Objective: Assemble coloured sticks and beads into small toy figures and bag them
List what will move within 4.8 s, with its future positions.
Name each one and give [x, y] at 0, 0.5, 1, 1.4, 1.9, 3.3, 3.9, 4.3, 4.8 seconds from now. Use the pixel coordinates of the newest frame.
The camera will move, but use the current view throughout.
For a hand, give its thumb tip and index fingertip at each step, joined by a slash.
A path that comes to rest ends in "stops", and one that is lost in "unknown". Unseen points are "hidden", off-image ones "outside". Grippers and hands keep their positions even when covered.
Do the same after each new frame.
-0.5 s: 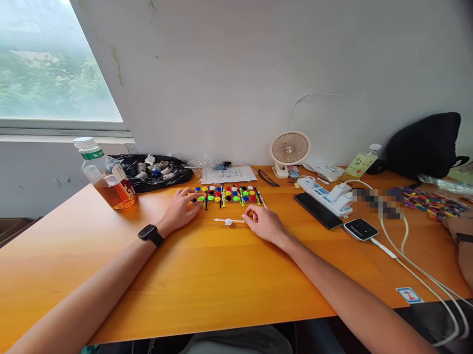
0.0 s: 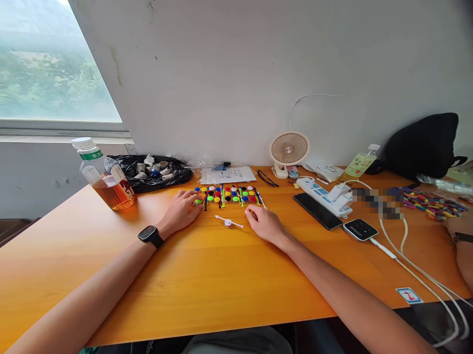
white stick-and-bead spinner: [228, 223] [228, 223] [239, 222] [263, 209] hidden hidden hidden hidden [291, 219]
red arrow stick: hidden hidden hidden hidden [188, 196] [194, 185] [192, 188] [189, 190] [224, 217]
left hand: [202, 205]/[204, 202] [203, 204]/[201, 204] [200, 202]/[197, 205] [189, 191]/[188, 192] [192, 201]/[191, 196] [198, 198]/[201, 184] [191, 198]/[197, 188] [186, 204]/[192, 197] [216, 229]/[225, 231]
right hand: [247, 211]/[247, 217] [231, 222]/[236, 225] [244, 221]/[248, 227] [269, 210]/[272, 215] [286, 216]/[283, 216] [273, 213]/[277, 212] [270, 213]/[274, 210] [267, 211]/[270, 209] [238, 227]/[231, 215]

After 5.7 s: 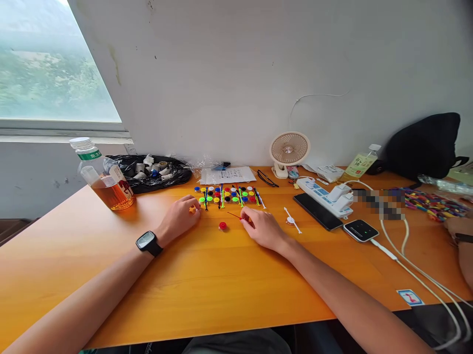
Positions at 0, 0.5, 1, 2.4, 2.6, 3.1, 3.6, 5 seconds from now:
red arrow stick: [236, 215] [236, 216] [235, 212] [231, 225] [233, 223] [233, 232] stops
red round bead: [222, 226] [222, 226] [228, 224] [229, 226] [230, 227] [233, 232] stops
left hand: [198, 210]/[200, 211] [193, 203]/[194, 203] [225, 232]/[230, 232] [226, 232]/[229, 231] [227, 233]/[230, 230] [217, 216]/[222, 204] [211, 209]/[215, 204] [202, 207]/[202, 207]
right hand: [244, 220]/[243, 221] [244, 221]/[244, 222] [244, 218]/[243, 219] [236, 226]/[231, 230] [237, 217]/[234, 215] [245, 200]/[244, 214] [237, 216]/[241, 224] [239, 215]/[246, 224]

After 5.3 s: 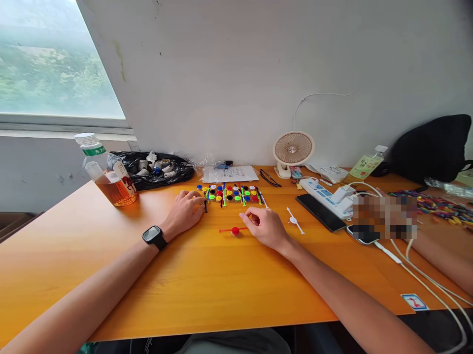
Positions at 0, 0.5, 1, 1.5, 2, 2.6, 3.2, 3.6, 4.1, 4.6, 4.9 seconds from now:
red arrow stick: [234, 230] [234, 230] [234, 230] [234, 230] [234, 230] [234, 230] [235, 230] [237, 241] [257, 228] [278, 215] [278, 215]
red round bead: [235, 231] [235, 231] [235, 231] [235, 231] [235, 231] [235, 231] [235, 230] [246, 226] [262, 221] [279, 215] [279, 215]
green arrow stick: hidden hidden hidden hidden [205, 200] [205, 200] [205, 198] [206, 200] [205, 200] [240, 249] [240, 249]
green round bead: hidden [196, 204] [196, 207] [196, 208] [196, 208] [194, 207] [194, 207] [194, 208] [193, 209] [222, 225] [225, 225]
black arrow stick: [205, 203] [205, 204] [206, 204] [206, 203] [208, 205] [196, 188] [196, 193] [190, 196] stops
left hand: [204, 206]/[206, 201] [203, 205]/[204, 202] [204, 205]/[203, 207] [202, 205]/[206, 199] [201, 206]/[204, 205] [191, 193]/[189, 196] [205, 204]/[202, 202] [202, 206]/[201, 208] [200, 205]/[198, 211] [227, 228]/[233, 217] [227, 232]/[234, 219]
right hand: [241, 215]/[248, 224] [240, 216]/[247, 224] [239, 217]/[246, 226] [239, 217]/[246, 226] [239, 218]/[245, 226] [239, 219]/[245, 226] [238, 221]/[241, 225] [232, 235]/[235, 240] [246, 220]/[257, 227] [242, 220]/[241, 216] [237, 218]/[235, 221]

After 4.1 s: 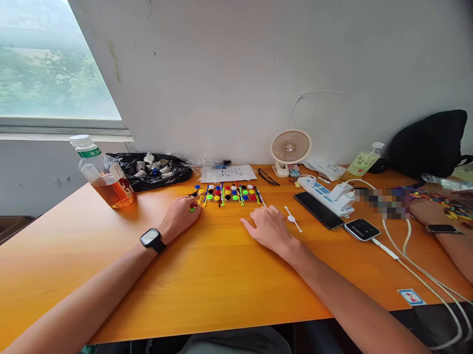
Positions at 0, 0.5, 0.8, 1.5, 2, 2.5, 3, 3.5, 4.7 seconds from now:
red arrow stick: [254, 228] [275, 213] stops
red round bead: [261, 220] [278, 213] stops
green arrow stick: [202, 200] [237, 248] stops
green round bead: [192, 208] [221, 224] [224, 225] stops
left hand: [199, 205]/[197, 211] [226, 227]/[231, 216] [226, 231]/[232, 219] [222, 230]/[223, 221] [226, 237]/[222, 232] [220, 226]/[220, 226] [228, 227]/[231, 229] [230, 232]/[233, 229] [228, 233]/[230, 236]
right hand: [245, 219]/[256, 226] [241, 219]/[240, 215] [236, 217]/[233, 220] [236, 234]/[216, 226] [238, 236]/[216, 235] [238, 235]/[221, 230] [245, 223]/[246, 228] [242, 227]/[242, 229] [237, 233]/[238, 235]

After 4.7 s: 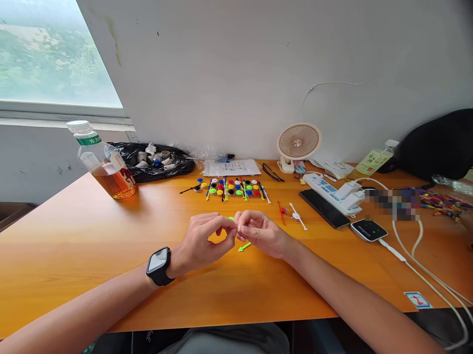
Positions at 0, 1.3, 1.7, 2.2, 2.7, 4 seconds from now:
green arrow stick: [246, 246] [246, 246] [246, 246] [250, 243] [245, 231] [232, 219]
left hand: [232, 229]/[235, 232] [219, 202]/[215, 208] [223, 208]/[219, 215] [217, 204]/[213, 212] [230, 226]/[232, 228] [226, 219]/[229, 218]
right hand: [242, 230]/[243, 231] [247, 249]/[231, 250] [250, 231]/[237, 226] [250, 250]/[253, 244] [251, 231]/[254, 232] [234, 217]/[238, 216]

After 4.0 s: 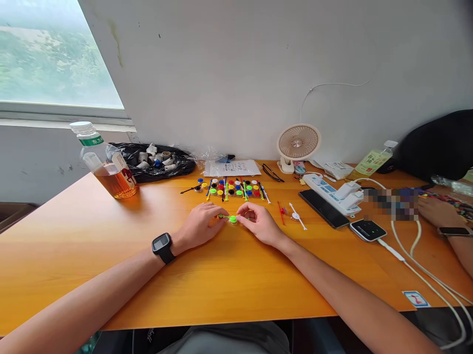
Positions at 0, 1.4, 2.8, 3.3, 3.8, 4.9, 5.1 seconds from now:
green arrow stick: [231, 218] [235, 219] [234, 217] [233, 211] hidden [283, 220] [283, 220]
green round bead: [233, 219] [235, 220] [281, 220] stops
black arrow stick: [189, 190] [189, 190] [190, 189] [192, 192] hidden [215, 214] [217, 215]
black round bead: [198, 188] [198, 188] [198, 188] [193, 192] [195, 205] [230, 226] [235, 227]
left hand: [226, 218]/[229, 218] [228, 227]/[236, 223] [191, 194]/[193, 184] [195, 195]/[196, 193] [198, 204]/[195, 207] [217, 218]/[219, 217] [217, 214]/[217, 218]
right hand: [234, 217]/[238, 216] [238, 216]/[239, 219] [243, 206]/[248, 213] [236, 229]/[231, 228] [249, 221]/[265, 228] [234, 235]/[228, 227] [236, 230]/[233, 227]

